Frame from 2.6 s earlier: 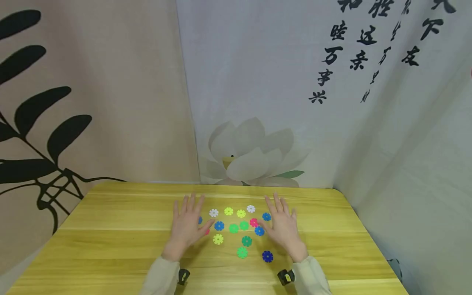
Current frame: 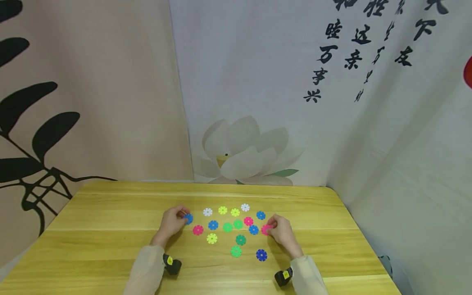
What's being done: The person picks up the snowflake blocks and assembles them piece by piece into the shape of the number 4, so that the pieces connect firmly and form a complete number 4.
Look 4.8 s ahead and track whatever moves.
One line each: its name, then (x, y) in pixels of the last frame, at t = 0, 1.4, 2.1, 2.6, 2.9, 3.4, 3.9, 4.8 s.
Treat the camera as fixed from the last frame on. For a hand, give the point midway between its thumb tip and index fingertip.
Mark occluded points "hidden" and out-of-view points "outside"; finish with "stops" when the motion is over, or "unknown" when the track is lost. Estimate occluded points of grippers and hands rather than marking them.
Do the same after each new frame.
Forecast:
blue snowflake block: (188, 219) (213, 225) (220, 229) (223, 230) (224, 229) (222, 223) (217, 219) (217, 220)
pink snowflake block: (266, 229) (238, 232) (231, 232) (231, 231) (232, 230) (231, 224) (226, 220) (225, 221)
left hand: (184, 217) (208, 225) (216, 230) (218, 230) (220, 230) (217, 224) (213, 220) (212, 221)
right hand: (263, 228) (236, 228) (228, 229) (229, 229) (230, 229) (237, 221) (250, 237) (257, 254)

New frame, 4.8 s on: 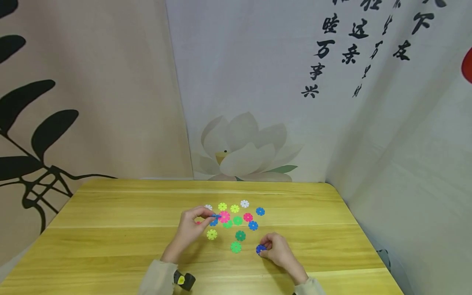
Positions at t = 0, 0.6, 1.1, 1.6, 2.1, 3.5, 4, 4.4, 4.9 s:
dark blue snowflake block: (261, 249) (262, 250) (250, 229) (241, 222) (237, 221) (235, 220) (234, 217) (231, 214) (227, 214)
left hand: (211, 217) (211, 219) (212, 221) (213, 222) (216, 222) (213, 219) (210, 218) (217, 222) (221, 218)
right hand: (256, 250) (258, 248) (249, 228) (241, 220) (237, 220) (234, 218) (235, 216) (232, 213) (228, 213)

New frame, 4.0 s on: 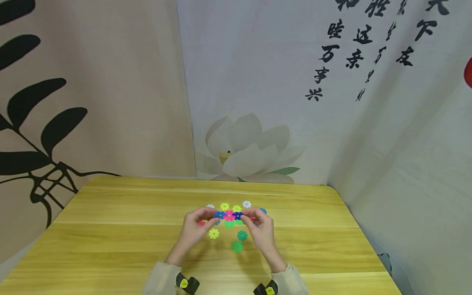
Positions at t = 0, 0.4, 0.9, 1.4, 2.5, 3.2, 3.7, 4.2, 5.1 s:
blue snowflake block: (220, 215) (217, 212) (212, 211) (210, 212) (195, 208) (195, 207) (194, 207) (195, 207) (200, 210)
pink snowflake block: (229, 216) (226, 213) (222, 212) (221, 214) (205, 208) (205, 208) (204, 208) (204, 207) (210, 210)
dark blue snowflake block: (237, 216) (234, 213) (231, 212) (229, 214) (214, 207) (214, 207) (213, 207) (213, 207) (219, 210)
blue snowflake block: (263, 211) (263, 211) (263, 211) (263, 211) (261, 212) (262, 212) (263, 212) (253, 213) (232, 213)
left hand: (214, 217) (220, 221) (224, 217) (223, 217) (209, 211) (209, 211) (208, 210) (209, 210) (212, 214)
right hand: (238, 215) (235, 212) (231, 212) (230, 213) (259, 209) (258, 212) (259, 211) (250, 211) (230, 212)

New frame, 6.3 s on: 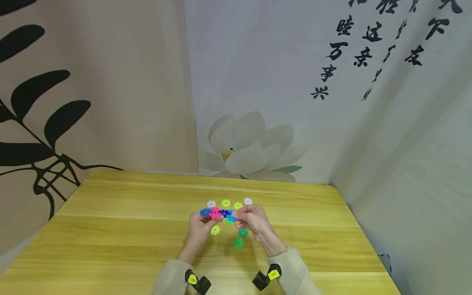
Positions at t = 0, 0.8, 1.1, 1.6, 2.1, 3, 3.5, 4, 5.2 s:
pink snowflake block: (215, 214) (210, 209) stops
dark blue snowflake block: (224, 213) (218, 206) stops
blue snowflake block: (232, 216) (227, 207) (227, 206) (226, 206) (226, 208) stops
blue snowflake block: (255, 224) (255, 224) (255, 224) (255, 223) (256, 224) (242, 210) (237, 209) stops
right hand: (230, 214) (243, 209) (250, 213) (252, 221) (252, 224) (242, 210) (237, 209) stops

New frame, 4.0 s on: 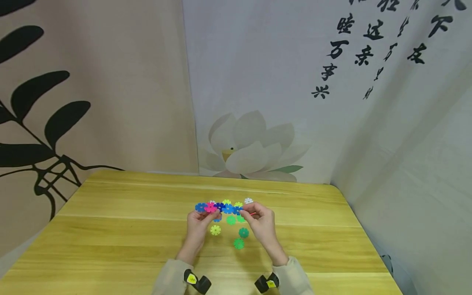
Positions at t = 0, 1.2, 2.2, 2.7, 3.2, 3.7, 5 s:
blue snowflake block: (201, 208) (202, 208) (188, 201) (184, 203) (182, 206) stops
pink snowflake block: (211, 208) (211, 208) (198, 202) (193, 204) stops
dark blue snowflake block: (220, 207) (220, 206) (207, 203) (202, 204) stops
blue snowflake block: (229, 209) (230, 209) (216, 205) (212, 206) stops
blue snowflake block: (237, 211) (239, 209) (225, 205) (221, 206) stops
right hand: (237, 210) (237, 210) (224, 203) (227, 202) (245, 208) (249, 214) (248, 216)

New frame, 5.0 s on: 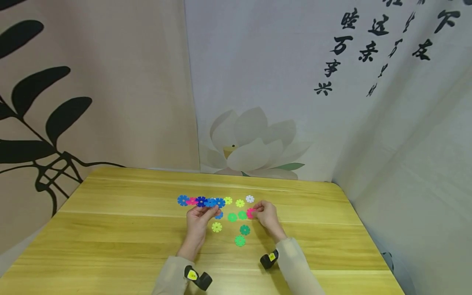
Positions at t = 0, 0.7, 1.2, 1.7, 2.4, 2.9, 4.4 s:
pink snowflake block: (251, 214) (237, 209) (231, 209) (231, 211) (227, 205) stops
dark green snowflake block: (245, 230) (245, 230) (245, 230) (245, 230) (245, 230) (243, 230) (240, 211)
right hand: (249, 211) (235, 208) (229, 208) (230, 211) (237, 219) (239, 229) (239, 209)

